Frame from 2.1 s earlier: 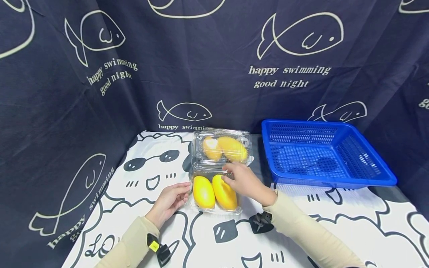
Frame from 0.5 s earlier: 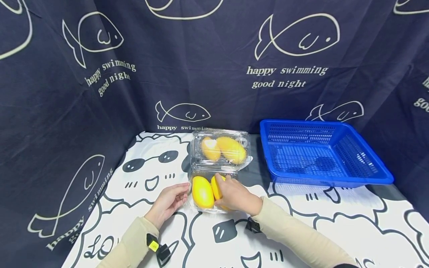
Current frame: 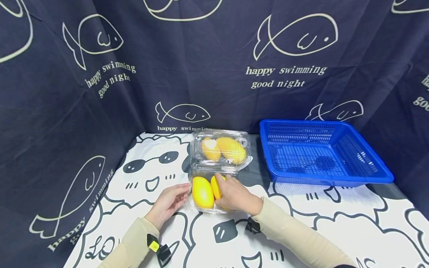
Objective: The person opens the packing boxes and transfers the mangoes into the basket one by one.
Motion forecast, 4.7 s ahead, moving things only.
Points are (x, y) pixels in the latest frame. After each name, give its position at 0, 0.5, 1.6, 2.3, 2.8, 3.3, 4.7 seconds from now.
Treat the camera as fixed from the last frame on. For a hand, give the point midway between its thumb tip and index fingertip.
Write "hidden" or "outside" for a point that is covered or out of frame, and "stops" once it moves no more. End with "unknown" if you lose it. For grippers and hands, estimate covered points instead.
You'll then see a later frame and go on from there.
yellow mango: (223, 192) (222, 191) (223, 186) (227, 179) (233, 172) (235, 167) (251, 146)
right hand: (220, 191) (219, 187) (219, 182) (222, 176) (229, 167) (231, 162) (248, 141)

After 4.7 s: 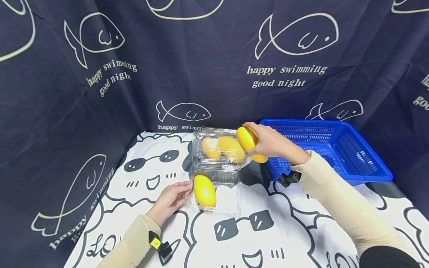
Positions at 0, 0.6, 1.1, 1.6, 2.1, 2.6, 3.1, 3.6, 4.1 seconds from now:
yellow mango: (252, 144) (264, 131) (271, 128) (279, 129) (283, 132) (283, 135) (281, 139) (280, 141) (279, 144)
right hand: (249, 140) (261, 126) (268, 123) (277, 124) (281, 127) (282, 130) (279, 134) (278, 137) (277, 141)

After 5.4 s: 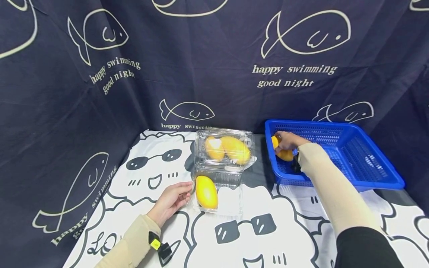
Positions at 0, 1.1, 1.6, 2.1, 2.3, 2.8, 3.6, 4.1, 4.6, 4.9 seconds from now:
right hand: (280, 144) (282, 144) (287, 141) (288, 138) (287, 137) (284, 134) (272, 135) (267, 137) (260, 139) (255, 142)

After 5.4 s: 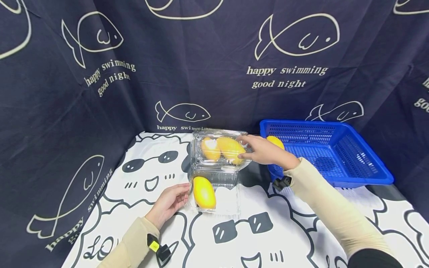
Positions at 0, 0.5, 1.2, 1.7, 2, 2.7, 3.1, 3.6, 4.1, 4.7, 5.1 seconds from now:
right hand: (241, 149) (239, 152) (229, 165) (223, 171) (219, 176) (212, 184) (209, 186) (206, 190) stops

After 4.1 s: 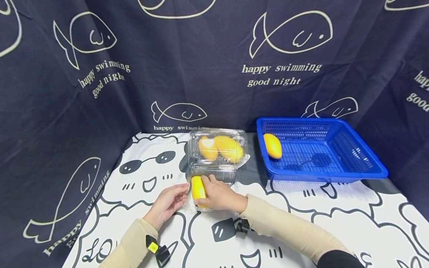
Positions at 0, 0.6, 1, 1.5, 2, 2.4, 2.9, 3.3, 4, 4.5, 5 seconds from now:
yellow mango: (202, 193) (204, 194) (204, 194) (206, 194) (206, 194) (208, 194) (209, 191) (210, 188) (212, 181) (216, 171) (222, 161)
right hand: (201, 192) (205, 191) (204, 192) (206, 193) (206, 192) (207, 193) (208, 190) (208, 189) (210, 180) (215, 169) (220, 158)

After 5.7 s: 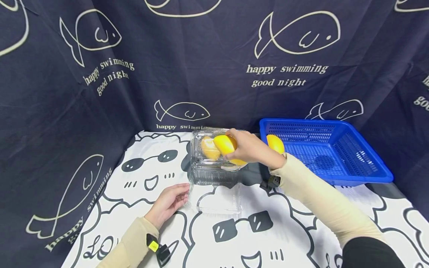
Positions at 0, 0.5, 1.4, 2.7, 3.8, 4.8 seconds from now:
yellow mango: (230, 150) (237, 142) (251, 131) (269, 130) (284, 135) (294, 140)
right hand: (229, 146) (237, 138) (252, 127) (270, 124) (285, 129) (296, 138)

